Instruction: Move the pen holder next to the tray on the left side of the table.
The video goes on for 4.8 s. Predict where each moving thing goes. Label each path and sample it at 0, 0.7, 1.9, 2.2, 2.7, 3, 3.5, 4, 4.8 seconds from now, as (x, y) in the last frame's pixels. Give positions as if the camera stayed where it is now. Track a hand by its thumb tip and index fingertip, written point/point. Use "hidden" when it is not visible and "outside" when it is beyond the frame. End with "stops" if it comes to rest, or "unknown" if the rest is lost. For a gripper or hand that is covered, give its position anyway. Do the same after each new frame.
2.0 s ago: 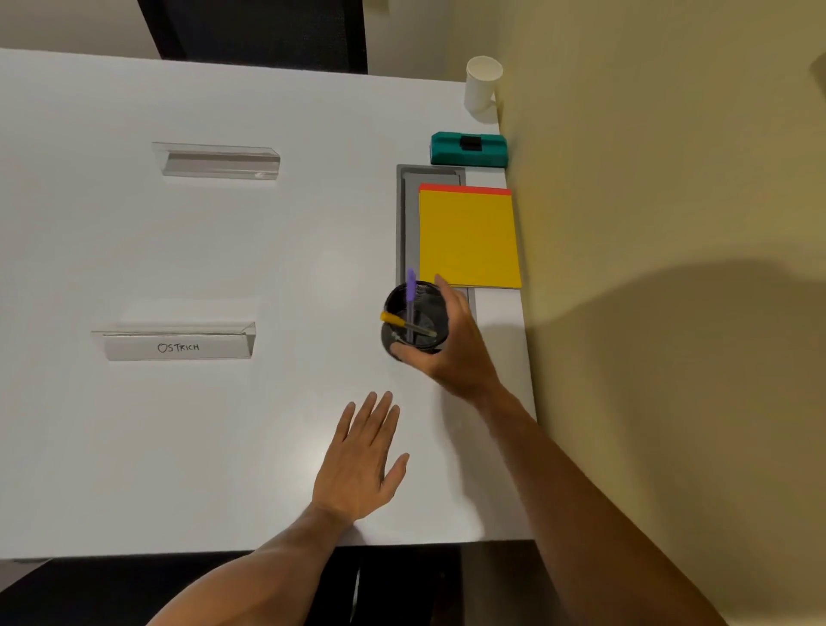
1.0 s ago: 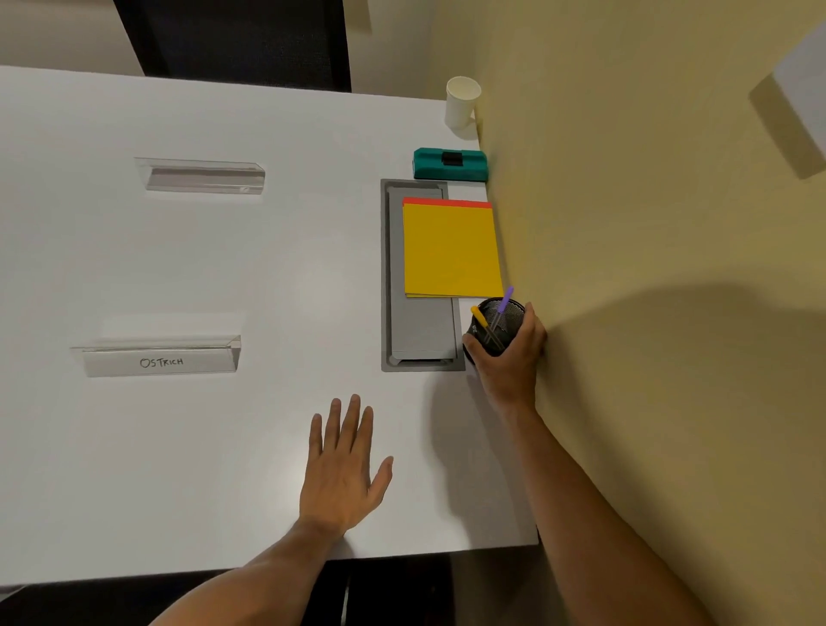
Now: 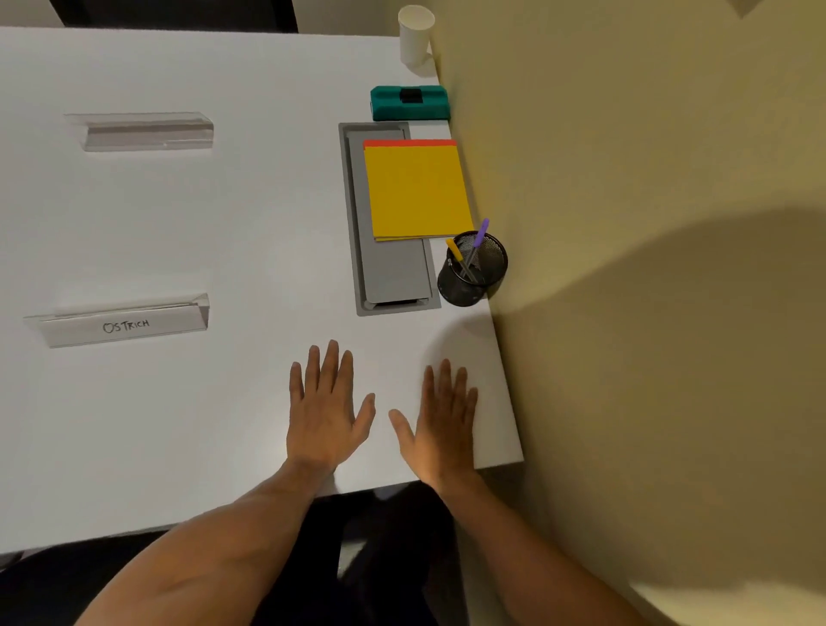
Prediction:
left hand: (369, 395)/(345, 357) (351, 470)/(347, 409) outside outside unknown
right hand: (390, 411)/(431, 366) (384, 481)/(414, 418) outside outside unknown

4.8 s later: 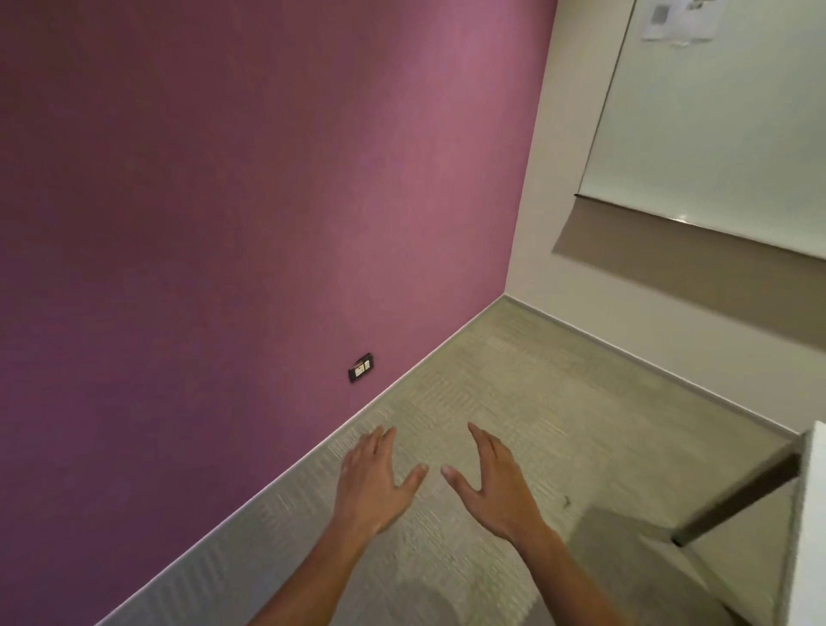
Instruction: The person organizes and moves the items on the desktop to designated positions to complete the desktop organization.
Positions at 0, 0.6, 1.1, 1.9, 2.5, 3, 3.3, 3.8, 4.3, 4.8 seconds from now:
left hand: (425, 460)/(392, 421) (545, 319)/(519, 299) (602, 256)/(588, 243) (661, 219)/(658, 214) (796, 225)/(797, 222) outside outside outside outside outside
right hand: (448, 462)/(473, 420) (558, 317)/(578, 304) (612, 265)/(637, 261) (669, 230)/(700, 236) (795, 241)/outside outside outside outside outside outside

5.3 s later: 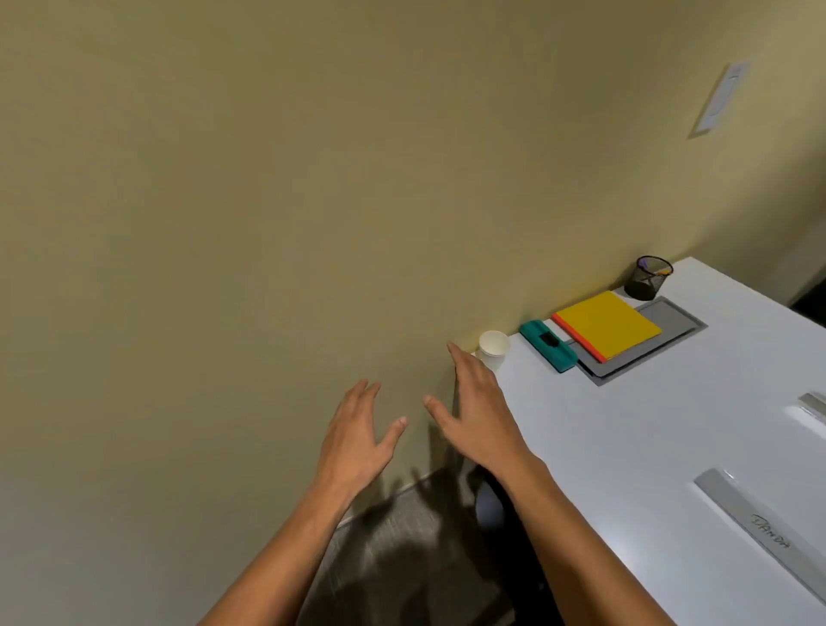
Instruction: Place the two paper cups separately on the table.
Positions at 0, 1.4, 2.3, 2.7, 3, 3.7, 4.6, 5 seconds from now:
white paper cup: (493, 346) (549, 351) (665, 381) outside outside outside outside outside
white paper cup: (490, 359) (548, 377) (711, 496) outside outside outside outside outside
left hand: (401, 417)/(373, 383) (556, 374)/(559, 350) (682, 364)/(698, 373) outside outside outside outside outside
right hand: (423, 395)/(450, 341) (551, 381)/(598, 366) (658, 470)/(741, 475) outside outside outside unknown

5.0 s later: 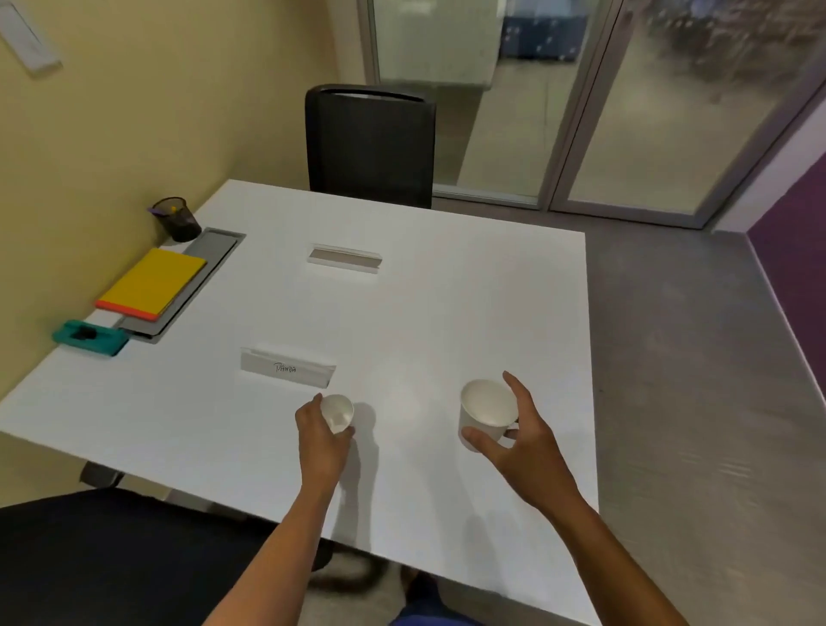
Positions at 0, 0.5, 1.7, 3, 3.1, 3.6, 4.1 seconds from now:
white paper cup: (487, 412) (458, 391) (693, 490) outside outside outside outside
left hand: (354, 430)/(319, 397) (357, 422)/(325, 394) (561, 462)/(539, 417) outside/(811, 321) outside/(794, 300) (824, 258)/(787, 220) (804, 200)/(771, 171)
right hand: (465, 434)/(501, 376) (440, 410)/(473, 354) (665, 515)/(709, 461) outside outside outside outside

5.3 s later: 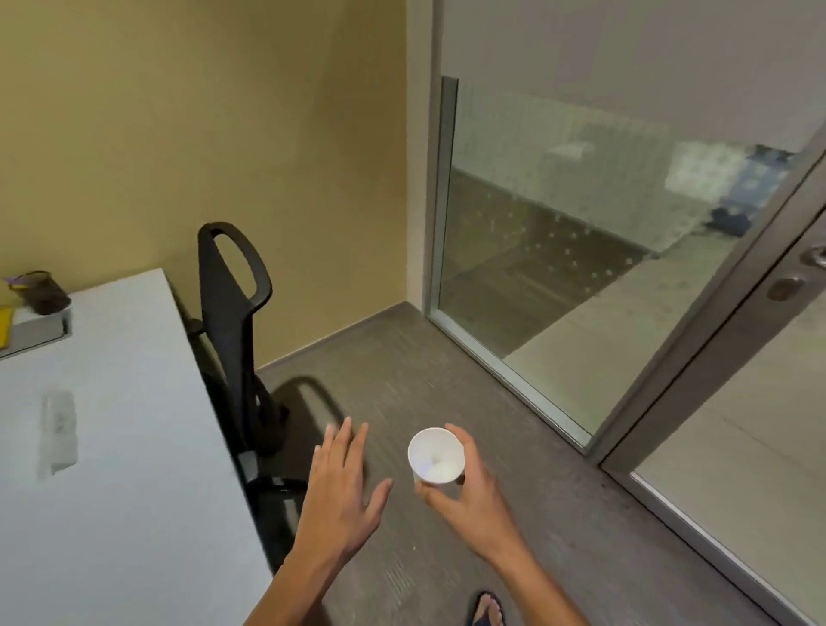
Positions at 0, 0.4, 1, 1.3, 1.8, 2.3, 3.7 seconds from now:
white paper cup: (436, 458) (414, 361) (296, 342) (223, 325) (146, 318) (108, 364) (98, 449)
left hand: (392, 476)/(360, 421) (371, 397)/(327, 371) (278, 377)/(228, 374) (215, 366)/(160, 370) (163, 354)/(100, 376) (134, 384)/(68, 414) (55, 486)/outside
right hand: (416, 489)/(445, 431) (407, 384)/(409, 340) (299, 363)/(285, 324) (227, 343)/(207, 309) (162, 329)/(116, 310) (127, 370)/(76, 364) (127, 454)/(68, 446)

